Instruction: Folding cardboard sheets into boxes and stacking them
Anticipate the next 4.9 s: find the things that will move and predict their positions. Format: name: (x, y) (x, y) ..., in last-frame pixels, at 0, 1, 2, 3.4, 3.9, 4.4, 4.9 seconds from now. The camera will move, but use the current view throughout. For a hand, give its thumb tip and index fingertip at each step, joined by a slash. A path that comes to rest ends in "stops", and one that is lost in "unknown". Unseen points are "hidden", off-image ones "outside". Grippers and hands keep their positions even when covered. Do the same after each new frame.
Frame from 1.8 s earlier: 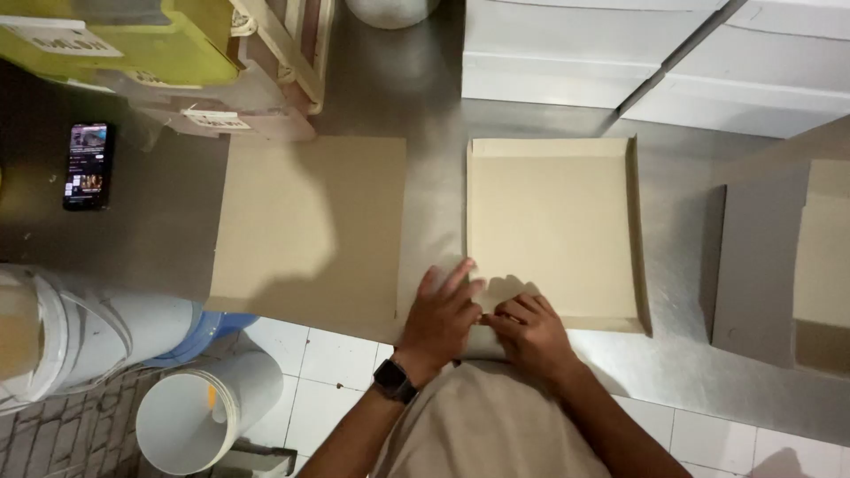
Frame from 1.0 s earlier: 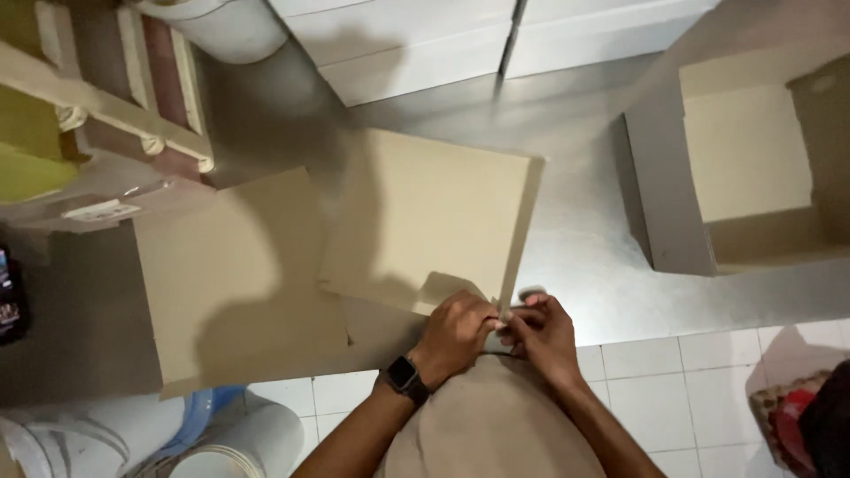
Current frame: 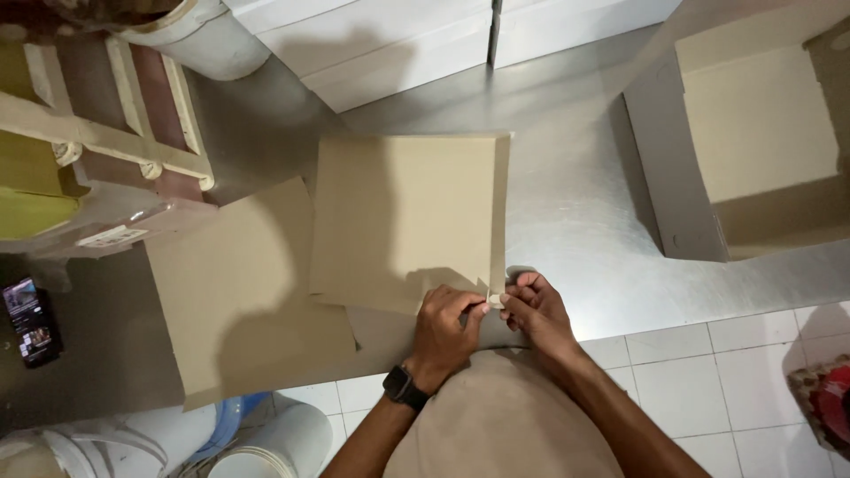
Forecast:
left hand: (492, 304)/(485, 304) (491, 300)/(486, 301) (483, 295)/(479, 299) (488, 295)/(494, 287) stops

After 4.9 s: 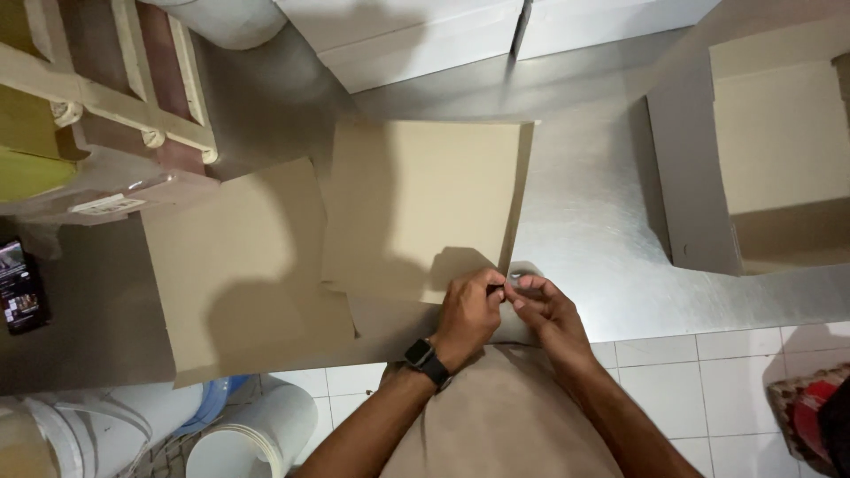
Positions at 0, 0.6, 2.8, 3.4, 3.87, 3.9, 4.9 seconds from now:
shallow brown cardboard box lid: (425, 210) (432, 210) (304, 411) (434, 260) (433, 248) stops
left hand: (502, 292)/(505, 283) (508, 294)/(507, 289) (227, 175)/(216, 174) (504, 345)/(522, 329) (511, 319)/(519, 316) (510, 319)/(516, 317) (521, 325)/(521, 333)
right hand: (516, 303)/(517, 283) (512, 295)/(534, 266) outside (544, 330)/(550, 317) (556, 308)/(564, 299) (556, 306)/(565, 298) (560, 300)/(572, 289)

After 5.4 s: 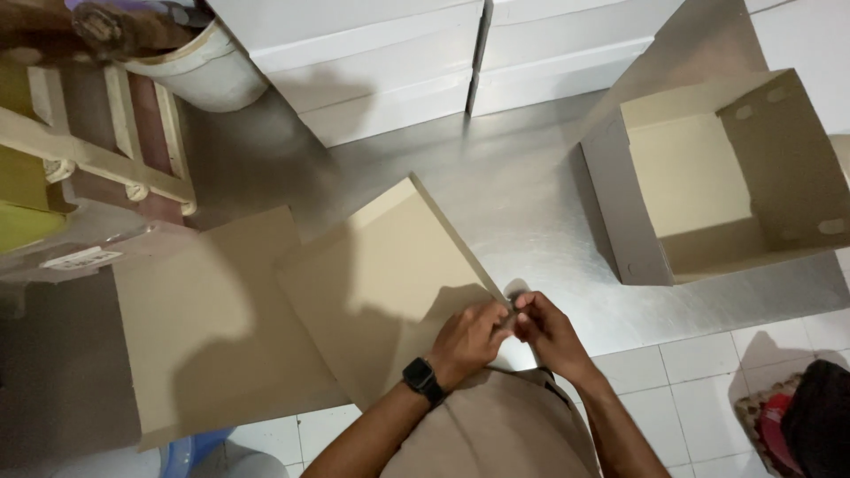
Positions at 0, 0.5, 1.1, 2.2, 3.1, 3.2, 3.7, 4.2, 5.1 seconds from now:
shallow brown cardboard box lid: (394, 289) (383, 298) (383, 298) (388, 298) (389, 297) (387, 294) (388, 304) stops
left hand: (512, 327)/(505, 314) (493, 318)/(494, 316) (484, 314)/(491, 309) (494, 321)/(497, 318) (496, 321)/(499, 317) (498, 322)/(500, 322) (497, 331)/(501, 333) (500, 338)/(505, 341) (497, 339)/(503, 337)
right hand: (518, 318)/(515, 310) (509, 323)/(525, 306) (503, 322)/(523, 310) (504, 323)/(524, 310) (504, 326)/(518, 308) (503, 326)/(509, 318) (509, 342)/(507, 337) (516, 347)/(510, 343) (506, 345)/(516, 348)

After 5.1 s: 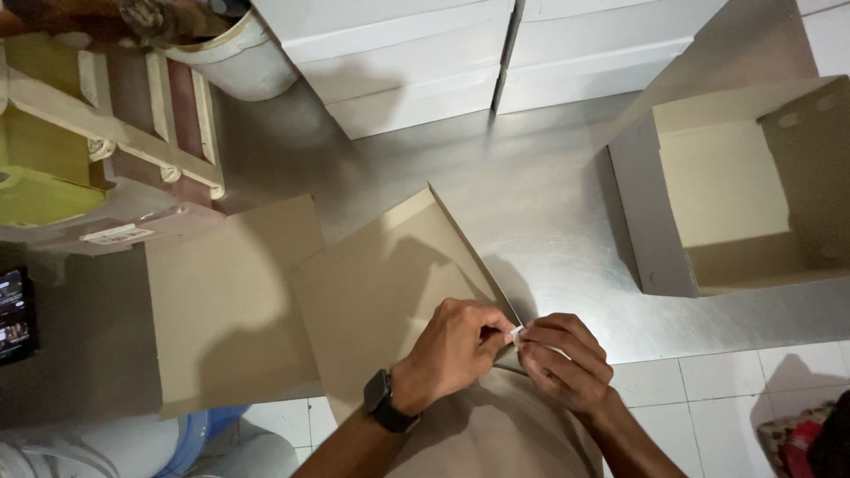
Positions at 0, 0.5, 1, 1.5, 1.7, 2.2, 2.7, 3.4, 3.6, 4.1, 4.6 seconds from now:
shallow brown cardboard box lid: (401, 297) (400, 297) (400, 298) (391, 308) (391, 307) (389, 303) (386, 308) (389, 302) (391, 300) (428, 239) (454, 229)
left hand: (509, 337)/(515, 337) (478, 344)/(490, 349) (497, 333)/(508, 346) (492, 348)/(494, 361) (487, 354)/(497, 357) (484, 350)/(474, 352) (486, 354)/(474, 360) (480, 357)/(474, 367) (479, 358)/(480, 360) (418, 346)/(422, 347) (439, 327)/(457, 324)
right hand: (517, 344)/(528, 348) (513, 347)/(523, 353) (517, 352)/(520, 354) (525, 349)/(505, 359) (531, 354)/(499, 364) (533, 361)/(516, 373) (537, 361)/(532, 367) (521, 355)/(496, 352) (523, 356)/(503, 357) (545, 313)/(548, 317) (548, 311)/(544, 304)

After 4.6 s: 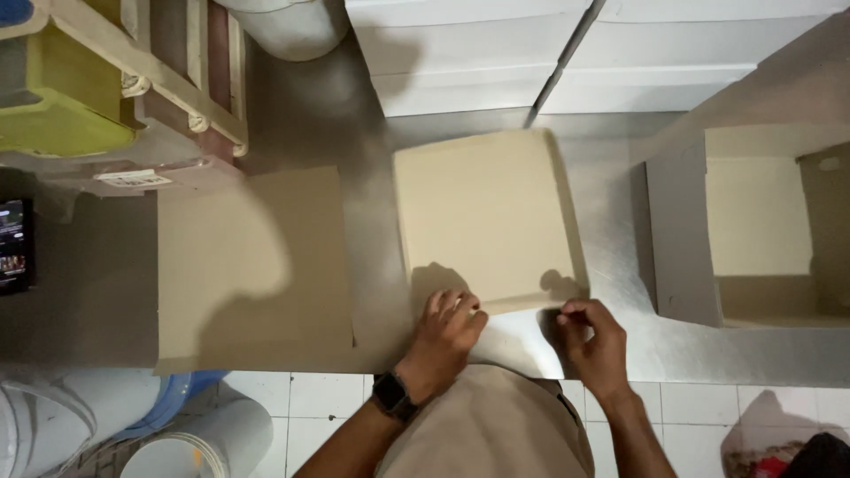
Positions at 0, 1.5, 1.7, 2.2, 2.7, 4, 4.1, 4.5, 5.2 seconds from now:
shallow brown cardboard box lid: (489, 222) (514, 209) (526, 213) (503, 204) (513, 206) stops
left hand: (459, 318)/(477, 318) (459, 304)/(458, 311) (470, 304)/(467, 310) (489, 305)/(481, 310) (501, 321)/(499, 313) (495, 312)/(498, 310) (497, 312)/(500, 310) (503, 316)/(504, 315) (501, 318)/(507, 315)
right hand: (566, 318)/(564, 311) (498, 309)/(486, 313) (497, 315)/(484, 317) (490, 312)/(513, 293) (508, 314)/(518, 319) (501, 321)/(521, 312) (502, 322)/(520, 314) (503, 322)/(520, 313) (508, 319)/(531, 317)

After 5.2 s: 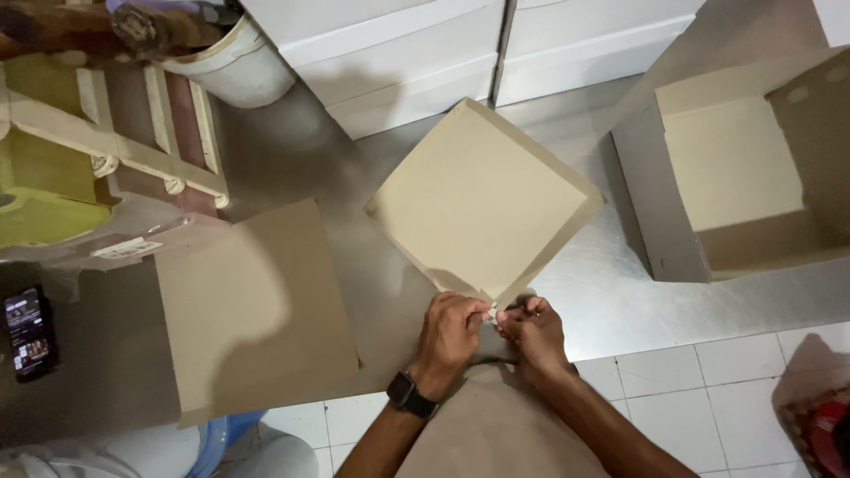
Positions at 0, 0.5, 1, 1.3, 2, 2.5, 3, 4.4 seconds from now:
shallow brown cardboard box lid: (483, 203) (483, 204) (477, 207) (464, 216) (462, 220) (458, 219) (454, 217) (447, 226)
left hand: (487, 315)/(491, 311) (479, 310)/(488, 311) (480, 312)/(490, 316) (485, 314)/(489, 315) (480, 322)/(484, 304) (471, 319)/(472, 295) (475, 315)/(470, 291) (451, 328)/(446, 318)
right hand: (499, 314)/(522, 308) (488, 318)/(508, 307) (487, 321)/(509, 314) (498, 317)/(493, 308) (491, 320)/(489, 331) (479, 323)/(478, 328) (479, 328)/(489, 332) (449, 333)/(454, 343)

